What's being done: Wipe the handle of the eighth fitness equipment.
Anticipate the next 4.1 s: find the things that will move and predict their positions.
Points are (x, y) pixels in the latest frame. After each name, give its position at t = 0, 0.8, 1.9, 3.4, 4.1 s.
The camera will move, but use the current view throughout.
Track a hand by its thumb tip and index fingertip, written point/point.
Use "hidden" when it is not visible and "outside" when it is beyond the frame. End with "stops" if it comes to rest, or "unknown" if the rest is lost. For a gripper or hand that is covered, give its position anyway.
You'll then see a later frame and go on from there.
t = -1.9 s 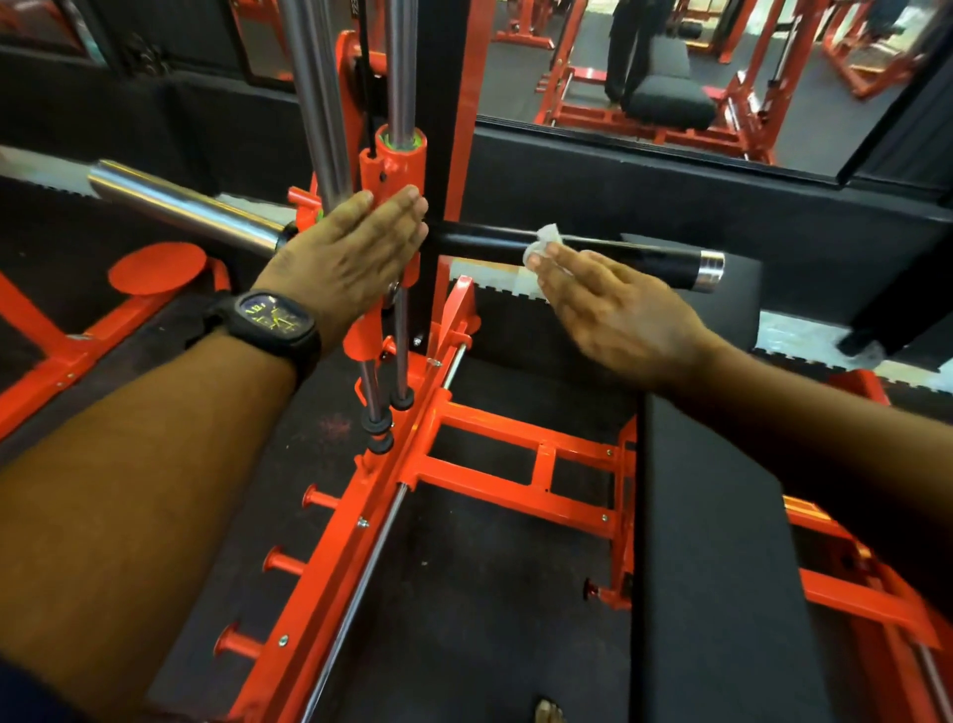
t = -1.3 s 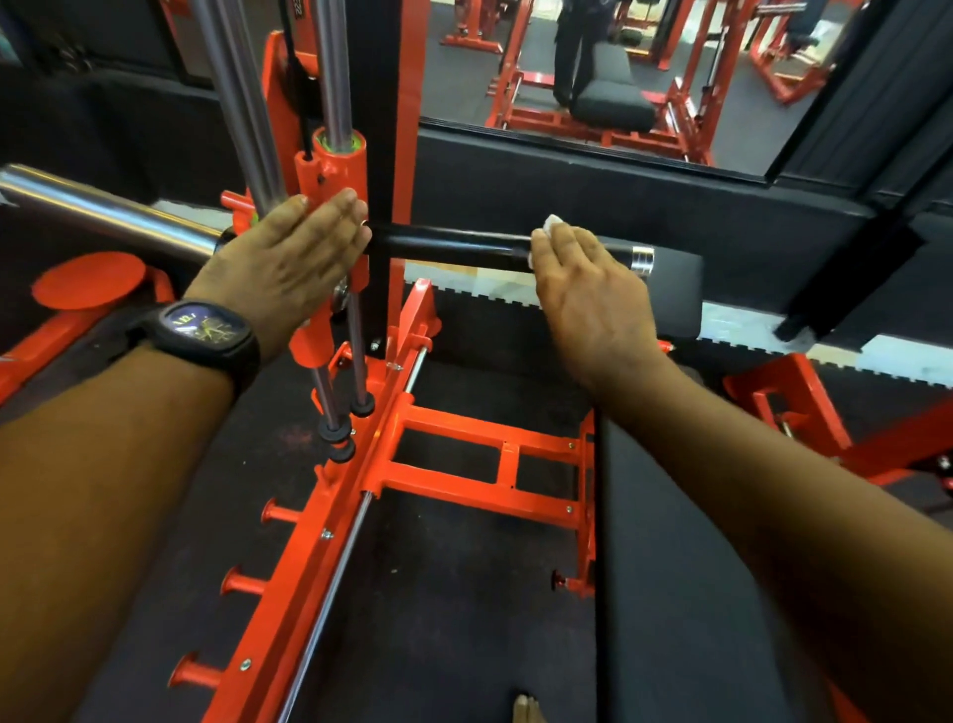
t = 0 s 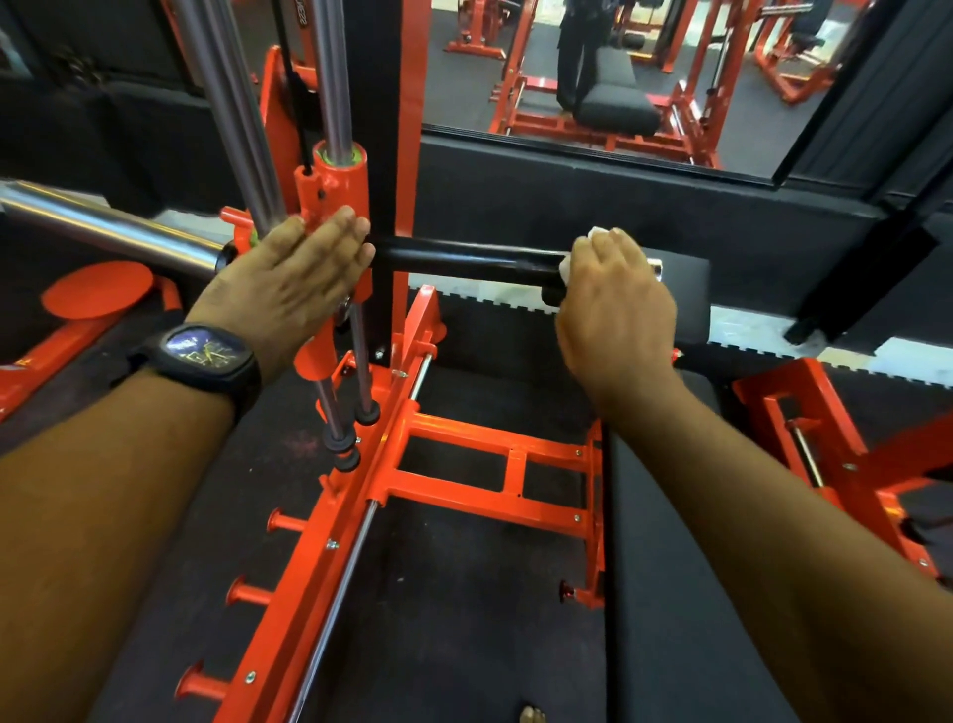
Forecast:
white cleaning wipe: (578, 255) (481, 252) (382, 245) (410, 241) (460, 232)
left hand: (319, 306)/(374, 241) (323, 308)/(373, 244) (337, 302)/(376, 251) (340, 307)/(376, 247) (337, 311)/(378, 251)
right hand: (578, 293)/(582, 261) (496, 255)/(483, 238) (389, 239)/(400, 251) (417, 239)/(417, 237) (475, 270)/(467, 222)

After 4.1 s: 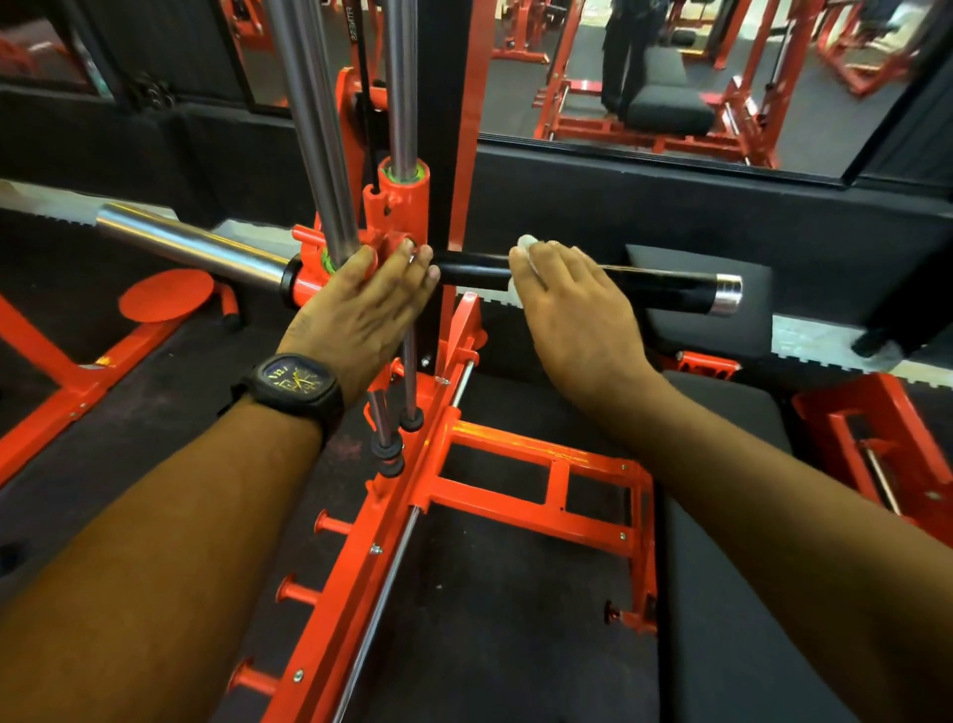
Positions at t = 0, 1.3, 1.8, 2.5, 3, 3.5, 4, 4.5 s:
white cleaning wipe: (526, 246) (623, 273) (634, 256) (543, 250) (749, 432) outside outside outside
left hand: (402, 326)/(443, 266) (490, 353)/(511, 249) (498, 365)/(534, 259) (497, 338)/(502, 252) (722, 398)/(737, 386) outside outside outside
right hand: (541, 285)/(532, 235) (651, 283)/(645, 270) (648, 309)/(642, 255) (548, 284)/(537, 248) (771, 412)/(753, 404) outside outside outside

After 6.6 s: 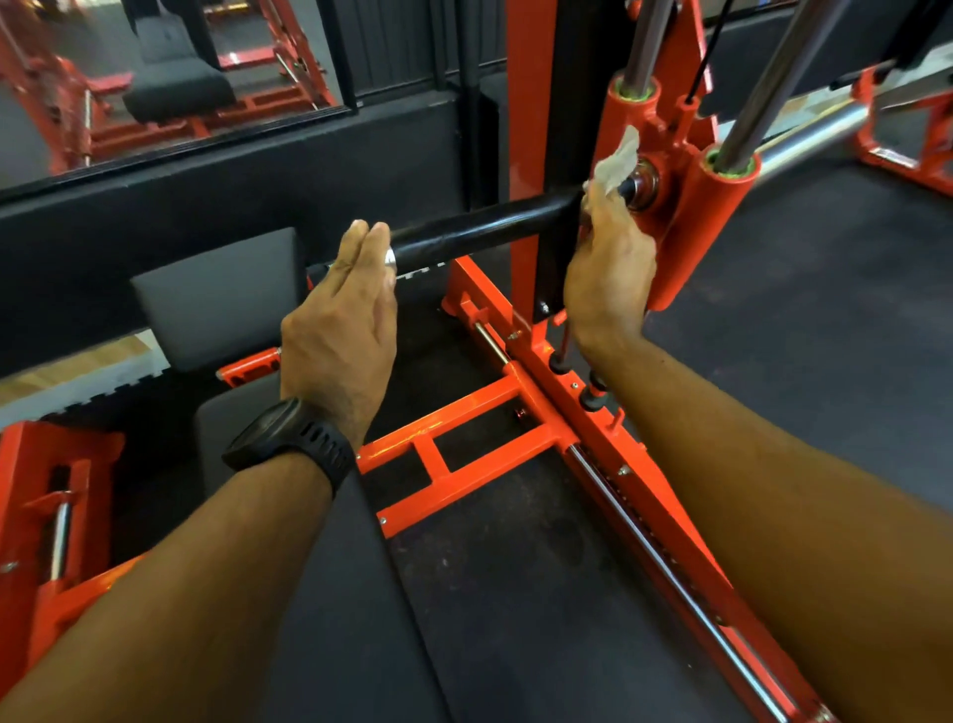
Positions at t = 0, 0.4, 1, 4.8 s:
white cleaning wipe: hidden (598, 151) (450, 206) (506, 190)

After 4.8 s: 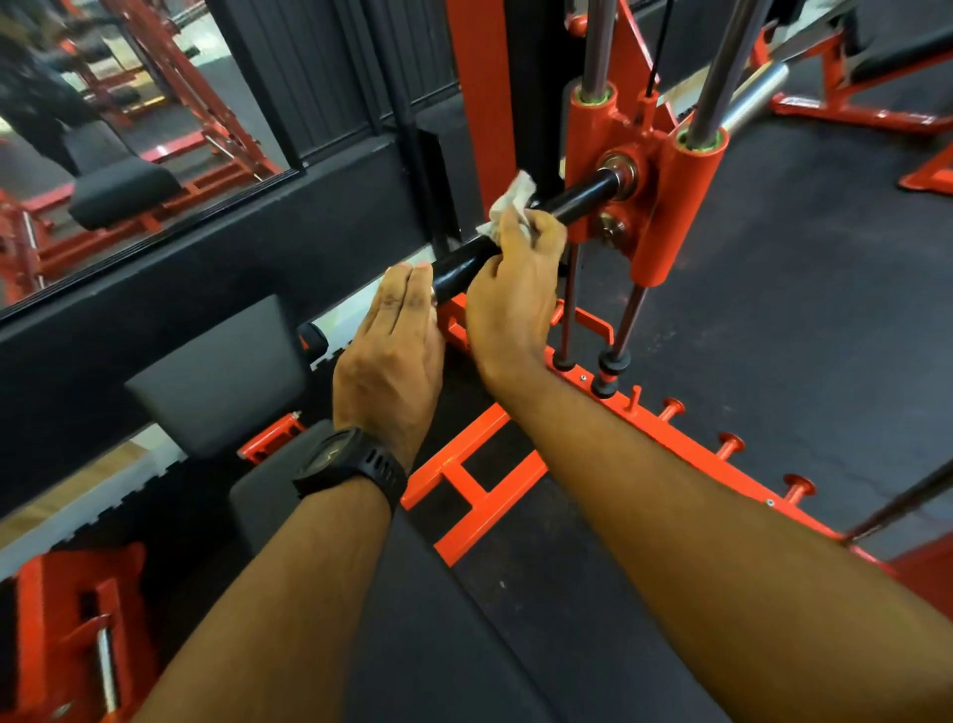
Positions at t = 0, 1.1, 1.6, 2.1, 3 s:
white cleaning wipe: (511, 207) (422, 254) (425, 255) (460, 221) (522, 198)
right hand: (506, 254)/(509, 201) (471, 244)/(449, 249) (481, 243)/(437, 252) (510, 240)/(460, 219) (569, 204)/(528, 205)

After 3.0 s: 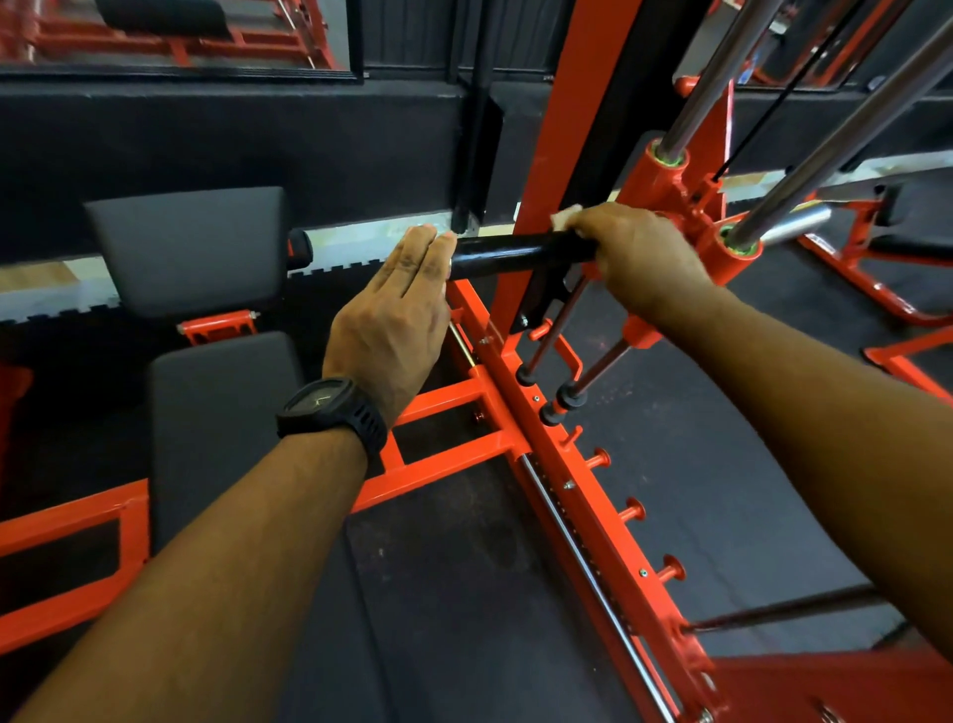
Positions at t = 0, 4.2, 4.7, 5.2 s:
white cleaning wipe: (566, 218) (598, 247) (617, 261) (618, 225)
right hand: (605, 244)/(568, 227) (580, 265)/(558, 257) (618, 247)/(601, 246) (619, 231)/(608, 222)

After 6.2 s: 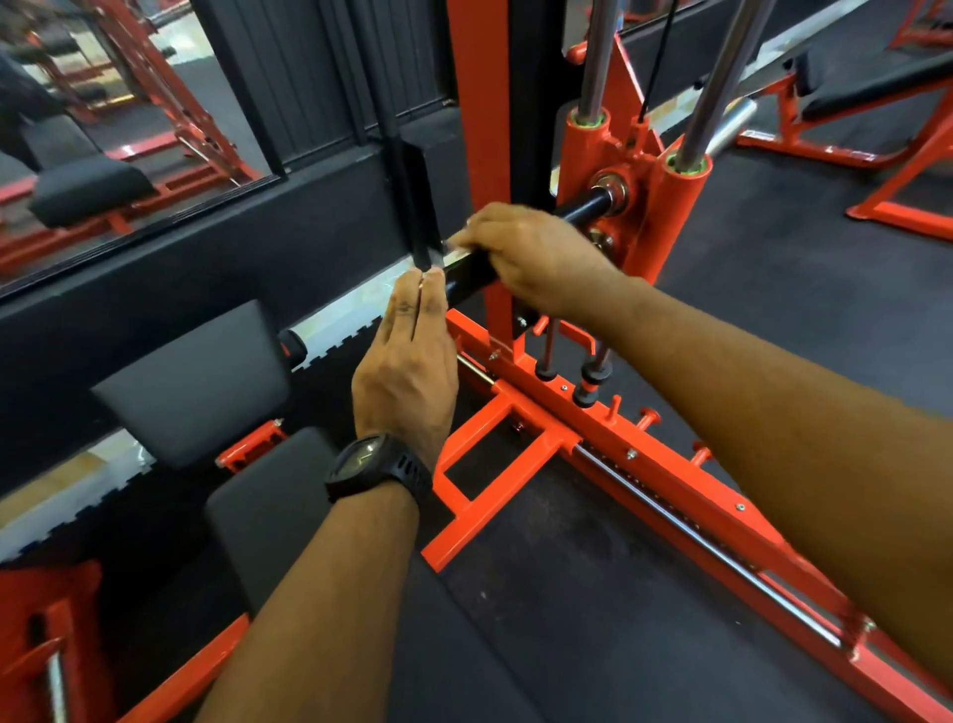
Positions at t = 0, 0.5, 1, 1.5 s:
white cleaning wipe: (451, 246) (558, 193) (521, 268) (495, 256)
left hand: (432, 318)/(424, 271) (432, 318)/(425, 273) (430, 325)/(424, 271) (434, 338)/(425, 265)
right hand: (492, 251)/(456, 249) (575, 215)/(558, 204) (512, 284)/(502, 266) (478, 308)/(464, 261)

